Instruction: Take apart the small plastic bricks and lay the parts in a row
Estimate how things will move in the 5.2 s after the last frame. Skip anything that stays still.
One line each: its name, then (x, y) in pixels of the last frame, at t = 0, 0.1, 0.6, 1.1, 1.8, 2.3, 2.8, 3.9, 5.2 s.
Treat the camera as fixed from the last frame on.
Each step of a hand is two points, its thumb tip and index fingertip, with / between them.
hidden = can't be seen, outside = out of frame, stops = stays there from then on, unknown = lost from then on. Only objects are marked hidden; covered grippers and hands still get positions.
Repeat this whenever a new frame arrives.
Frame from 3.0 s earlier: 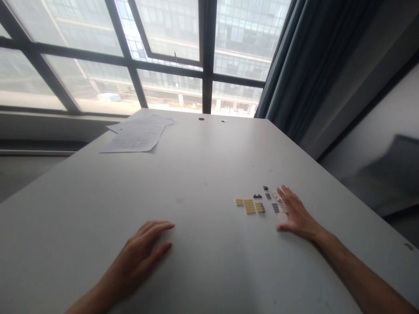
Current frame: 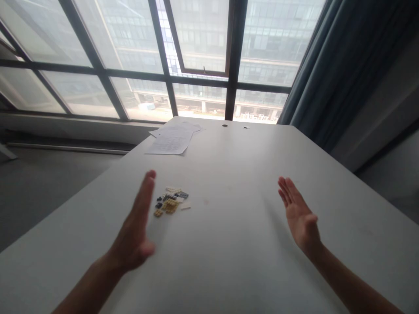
pile of small plastic bricks: (171, 201) (171, 201) (171, 201) (180, 197) (223, 198) (226, 192) (230, 188) (227, 191) (227, 191)
long tan plate: hidden hidden hidden hidden hidden hidden hidden (220, 211) (215, 223)
left hand: (154, 245)/(152, 179) (197, 284)/(204, 209) (212, 294)/(227, 233) (187, 205)/(182, 182) (211, 187)/(213, 181) (217, 196)/(216, 186) (220, 205)/(225, 198) (221, 214)/(222, 211) (214, 229)/(218, 212)
right hand: (312, 220)/(289, 180) (289, 284)/(272, 207) (270, 300)/(251, 236) (213, 246)/(217, 206) (231, 203)/(234, 186) (234, 194)/(235, 181) (230, 203)/(231, 201) (223, 211)/(225, 212) (229, 192)/(227, 192)

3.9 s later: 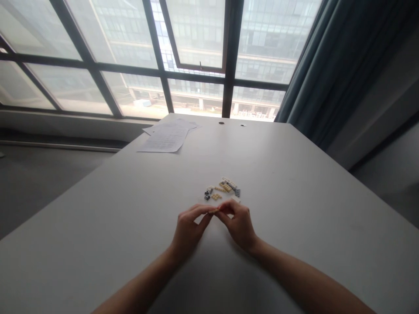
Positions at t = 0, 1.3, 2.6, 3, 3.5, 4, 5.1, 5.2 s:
long tan plate: (213, 211) (209, 222) (209, 227) (209, 223) stops
narrow tan strip: hidden hidden (218, 213) (217, 217) (218, 220) (213, 222) stops
left hand: (214, 214)/(216, 211) (208, 229)/(212, 212) (210, 221)/(210, 221) (209, 228)/(211, 219) (207, 229)/(211, 214) stops
right hand: (216, 211)/(219, 212) (223, 190)/(222, 191) (218, 218)/(218, 216) (223, 220)/(216, 215) (222, 223)/(216, 212) (215, 230)/(213, 214) (230, 190)/(225, 186) (230, 188)/(226, 184)

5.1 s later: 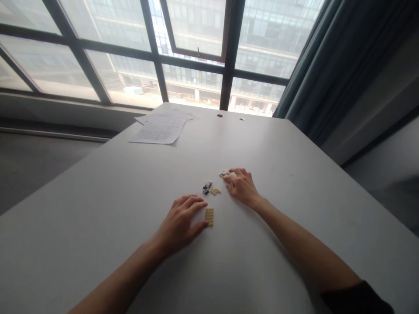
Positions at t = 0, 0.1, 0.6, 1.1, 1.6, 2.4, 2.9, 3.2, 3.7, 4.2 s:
narrow tan strip: hidden hidden (217, 182) (212, 193) (208, 210) (220, 215) (218, 216) stops
left hand: (206, 220)/(208, 205) (205, 221)/(208, 206) (205, 221)/(208, 207) (206, 215)/(207, 201) (208, 216)/(209, 198) (209, 222)/(213, 209) (207, 223)/(210, 210) (208, 224)/(210, 211) (208, 225)/(209, 209) (210, 199)/(208, 191)
right hand: (228, 185)/(224, 180) (228, 183)/(224, 178) (217, 181)/(217, 181) (211, 194)/(214, 196) (211, 213)/(213, 207) (222, 216)/(216, 212) (217, 226)/(217, 207) (214, 227)/(216, 208) (214, 227)/(216, 207) (239, 193)/(238, 191)

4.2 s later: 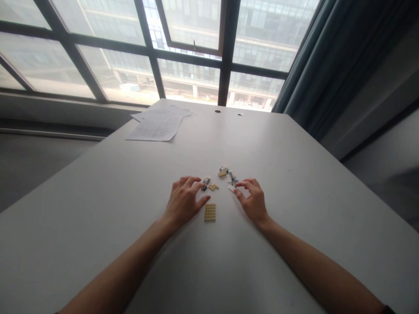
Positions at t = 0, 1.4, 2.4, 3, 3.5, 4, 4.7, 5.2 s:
small tan plate: (213, 187) (191, 202) (195, 208) (199, 209) stops
left hand: (208, 196)/(206, 187) (189, 204)/(191, 199) (192, 209)/(195, 205) (195, 211)/(199, 206) (201, 211)/(202, 206) (201, 210)/(202, 204) stops
right hand: (237, 189)/(236, 186) (219, 188)/(215, 188) (202, 208)/(200, 198) (231, 210)/(228, 203) (231, 209)/(228, 203) (231, 209)/(228, 203) (231, 208)/(228, 202) (229, 205)/(228, 199)

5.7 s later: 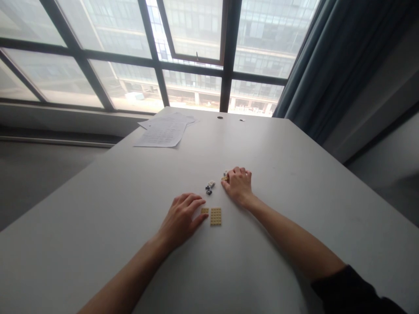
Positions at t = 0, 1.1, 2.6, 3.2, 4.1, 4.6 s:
thick tan brick: (225, 178) (229, 204) (230, 213) stops
left hand: (205, 213)/(206, 203) (217, 205)/(219, 203) (211, 208)/(215, 208) (223, 226)/(231, 211) (201, 194)/(201, 187) (200, 193)/(201, 187)
right hand: (223, 180)/(227, 176) (231, 212)/(228, 200) (236, 216)/(226, 210) (233, 216)/(229, 208) (240, 181)/(236, 175) (242, 177)/(239, 174)

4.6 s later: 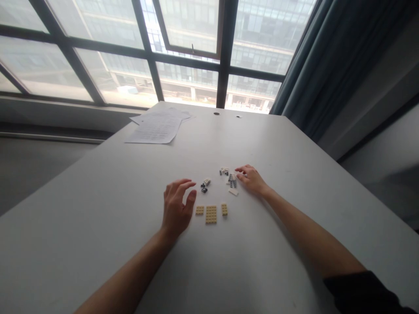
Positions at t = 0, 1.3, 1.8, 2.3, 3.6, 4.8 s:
narrow gray strip: (235, 183) (232, 184) (223, 205) (227, 213) (229, 209) (228, 209)
left hand: (194, 191)/(196, 185) (217, 215)/(222, 204) (218, 207)/(221, 203) (220, 211)/(222, 212) (221, 218)/(227, 214) (201, 194)/(202, 192)
right hand: (238, 175)/(235, 171) (237, 183)/(229, 185) (229, 203)/(222, 209) (230, 220)/(222, 206) (227, 217)/(226, 204) (237, 187)/(234, 181)

